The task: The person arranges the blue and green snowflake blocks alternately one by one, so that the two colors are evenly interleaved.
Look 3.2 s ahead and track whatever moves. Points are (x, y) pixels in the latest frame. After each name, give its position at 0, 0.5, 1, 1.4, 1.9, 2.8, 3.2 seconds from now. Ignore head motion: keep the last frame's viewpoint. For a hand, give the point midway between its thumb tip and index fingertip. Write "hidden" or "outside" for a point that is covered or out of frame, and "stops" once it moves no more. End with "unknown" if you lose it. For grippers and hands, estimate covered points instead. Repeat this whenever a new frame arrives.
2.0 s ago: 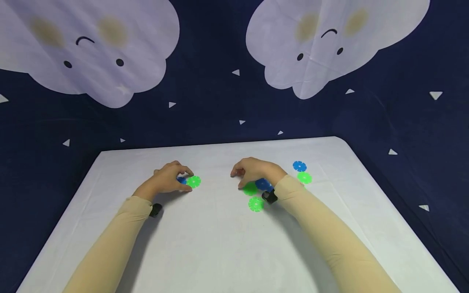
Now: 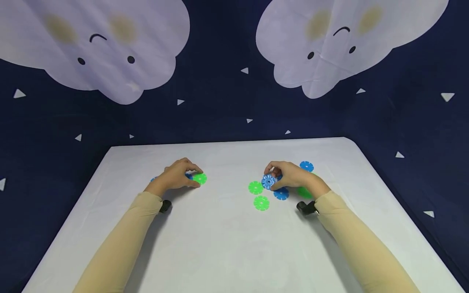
blue snowflake block: (268, 181) (267, 182) (267, 182) (267, 182) (249, 173) (219, 178) (215, 178)
right hand: (269, 183) (267, 184) (266, 184) (266, 184) (248, 175) (219, 179) (215, 181)

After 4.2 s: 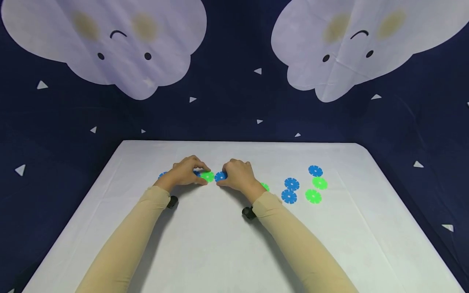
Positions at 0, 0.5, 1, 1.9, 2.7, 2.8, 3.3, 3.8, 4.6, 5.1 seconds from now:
left hand: (209, 178) (209, 178) (209, 178) (209, 178) (220, 178) stops
right hand: (221, 179) (221, 179) (220, 179) (224, 178) (242, 179) (243, 179) (250, 182) (259, 188) (263, 190) (262, 190)

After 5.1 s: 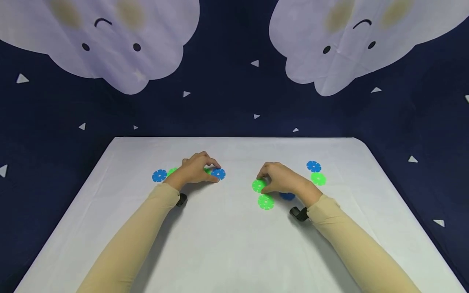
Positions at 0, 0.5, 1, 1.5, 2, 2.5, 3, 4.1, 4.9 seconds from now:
green snowflake block: (259, 186) (258, 186) (259, 187) (259, 187) (260, 187) (260, 187) (259, 184) (242, 174) (234, 176)
right hand: (260, 188) (260, 189) (261, 190) (262, 188) (261, 189) (260, 190) (259, 187) (242, 175) (235, 179)

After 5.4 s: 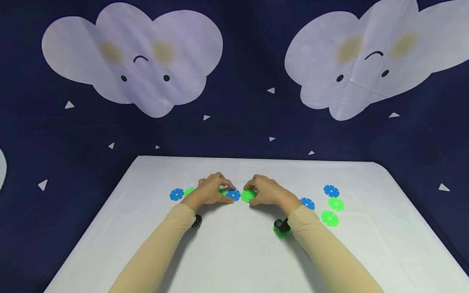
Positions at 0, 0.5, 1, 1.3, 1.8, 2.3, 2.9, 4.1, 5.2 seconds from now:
left hand: (235, 197) (235, 196) (236, 196) (236, 197) (236, 197) (240, 197) (248, 198) stops
right hand: (248, 199) (248, 198) (248, 198) (249, 197) (256, 197) (268, 198) (291, 201) (308, 206) (310, 205)

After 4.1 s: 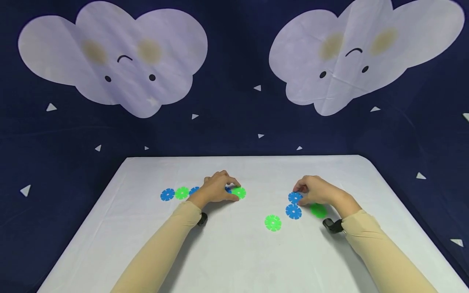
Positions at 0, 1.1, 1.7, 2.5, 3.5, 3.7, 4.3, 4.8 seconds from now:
blue snowflake block: (295, 198) (294, 196) (294, 195) (294, 195) (276, 189) (270, 189) (259, 190) (255, 192)
right hand: (297, 200) (299, 199) (294, 199) (293, 199) (275, 192) (269, 191) (258, 193) (254, 195)

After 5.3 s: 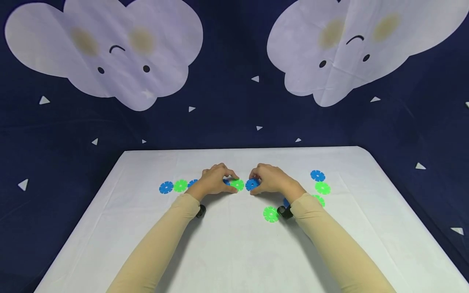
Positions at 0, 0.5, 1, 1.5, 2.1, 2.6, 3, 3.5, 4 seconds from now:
left hand: (239, 186) (239, 187) (238, 186) (239, 187) (242, 185) (252, 186) stops
right hand: (251, 188) (251, 188) (251, 188) (251, 188) (262, 187) (275, 196) (273, 214) stops

